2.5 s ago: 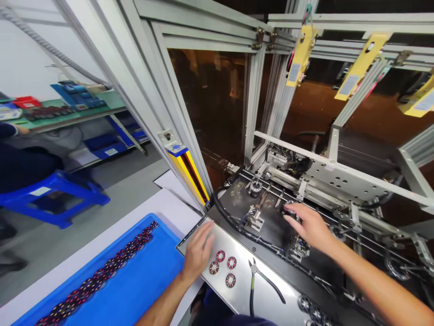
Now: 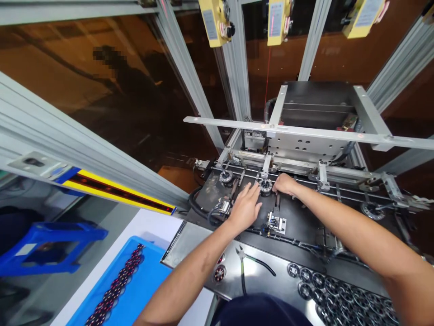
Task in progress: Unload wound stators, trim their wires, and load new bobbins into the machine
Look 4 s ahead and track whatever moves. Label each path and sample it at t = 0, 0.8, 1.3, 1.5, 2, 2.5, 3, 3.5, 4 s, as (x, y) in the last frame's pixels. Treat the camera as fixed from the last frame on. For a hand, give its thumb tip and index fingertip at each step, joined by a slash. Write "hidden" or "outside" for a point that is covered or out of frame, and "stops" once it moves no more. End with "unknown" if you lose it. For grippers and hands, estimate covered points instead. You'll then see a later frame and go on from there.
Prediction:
left hand: (259, 204)/(262, 190) (258, 208)/(268, 188) (266, 205)/(270, 189) (295, 212)/(294, 197) (316, 221)/(318, 201) (308, 219)/(321, 202) (358, 230)/(378, 218) (358, 233)/(383, 220) (356, 231)/(382, 220)
right hand: (269, 185)/(271, 182) (266, 178)/(268, 178) (327, 207)/(327, 202) (321, 203)/(319, 198) (317, 185)/(319, 183) (313, 190)/(313, 188) (387, 214)/(387, 211) (372, 202)/(374, 201) (386, 211)/(384, 212)

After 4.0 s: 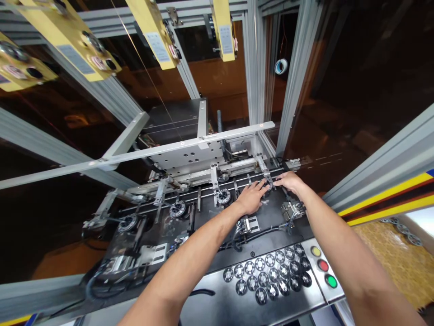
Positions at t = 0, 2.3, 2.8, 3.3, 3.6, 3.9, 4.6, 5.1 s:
left hand: (259, 205)/(270, 187) outside outside outside unknown

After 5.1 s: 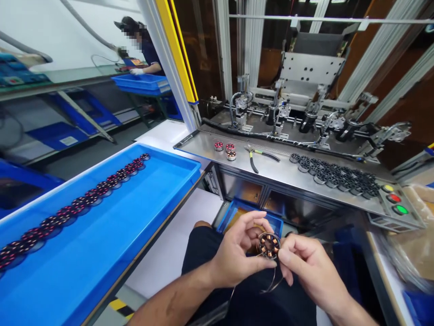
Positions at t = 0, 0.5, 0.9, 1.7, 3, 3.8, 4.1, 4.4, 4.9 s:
copper-wound stator: (269, 246) (270, 248) (267, 245) (278, 249) (276, 251) (272, 251) (276, 247) (276, 250) (273, 241)
left hand: (276, 274)/(265, 216) (271, 272)/(270, 238) (265, 265)/(270, 233) (273, 262)/(278, 238) (279, 248)/(279, 241) (272, 240)/(272, 239) (270, 261)/(277, 235) (267, 273)/(277, 239) (277, 260)/(277, 232)
right hand: (276, 252)/(282, 269) (279, 257)/(288, 259) (287, 243)/(285, 250) (298, 262)/(299, 239) (283, 247)/(289, 261) (288, 245)/(295, 261) (291, 244)/(298, 260) (289, 247)/(295, 264) (300, 248)/(293, 246)

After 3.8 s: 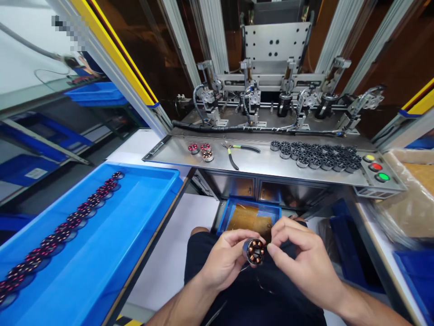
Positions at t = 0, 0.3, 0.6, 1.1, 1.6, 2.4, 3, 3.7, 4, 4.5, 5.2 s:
copper-wound stator: (254, 252) (257, 248) (256, 252) (254, 242) (252, 240) (249, 243) (247, 246) (253, 257) (253, 256) (257, 244) (256, 243)
left hand: (254, 240)/(256, 237) (251, 265)/(258, 234) (244, 282)/(257, 239) (260, 261)/(256, 232) (260, 258)/(255, 228) (257, 258)/(255, 232) (254, 263)/(250, 231) (262, 283)/(265, 250) (267, 282)/(258, 240) (269, 286)/(251, 225) (241, 282)/(241, 261)
right hand: (269, 243)/(278, 259) (272, 241)/(280, 256) (270, 245)/(277, 262) (282, 243)/(276, 242) (274, 240)/(279, 253) (269, 246)/(270, 253) (267, 257)/(260, 263) (264, 271)/(251, 276) (277, 262)/(266, 273) (277, 247)/(269, 254) (276, 238)/(273, 251)

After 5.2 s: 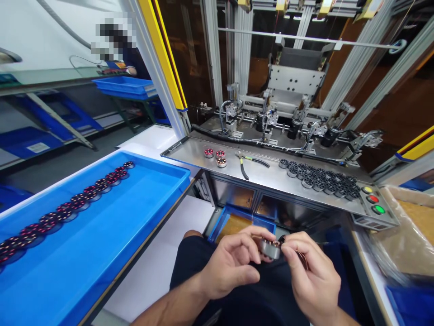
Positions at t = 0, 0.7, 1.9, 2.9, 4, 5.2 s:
copper-wound stator: (270, 248) (272, 247) (273, 252) (275, 261) (275, 251) (276, 248)
left hand: (259, 279)/(257, 262) (269, 276)/(266, 250) (282, 283)/(272, 249) (266, 316)/(268, 248) (257, 265)/(258, 234) (279, 278)/(266, 233)
right hand: (287, 247)/(284, 258) (291, 250)/(287, 257) (289, 252)/(288, 263) (292, 264)/(286, 268) (296, 250)/(291, 259) (299, 248)/(297, 255)

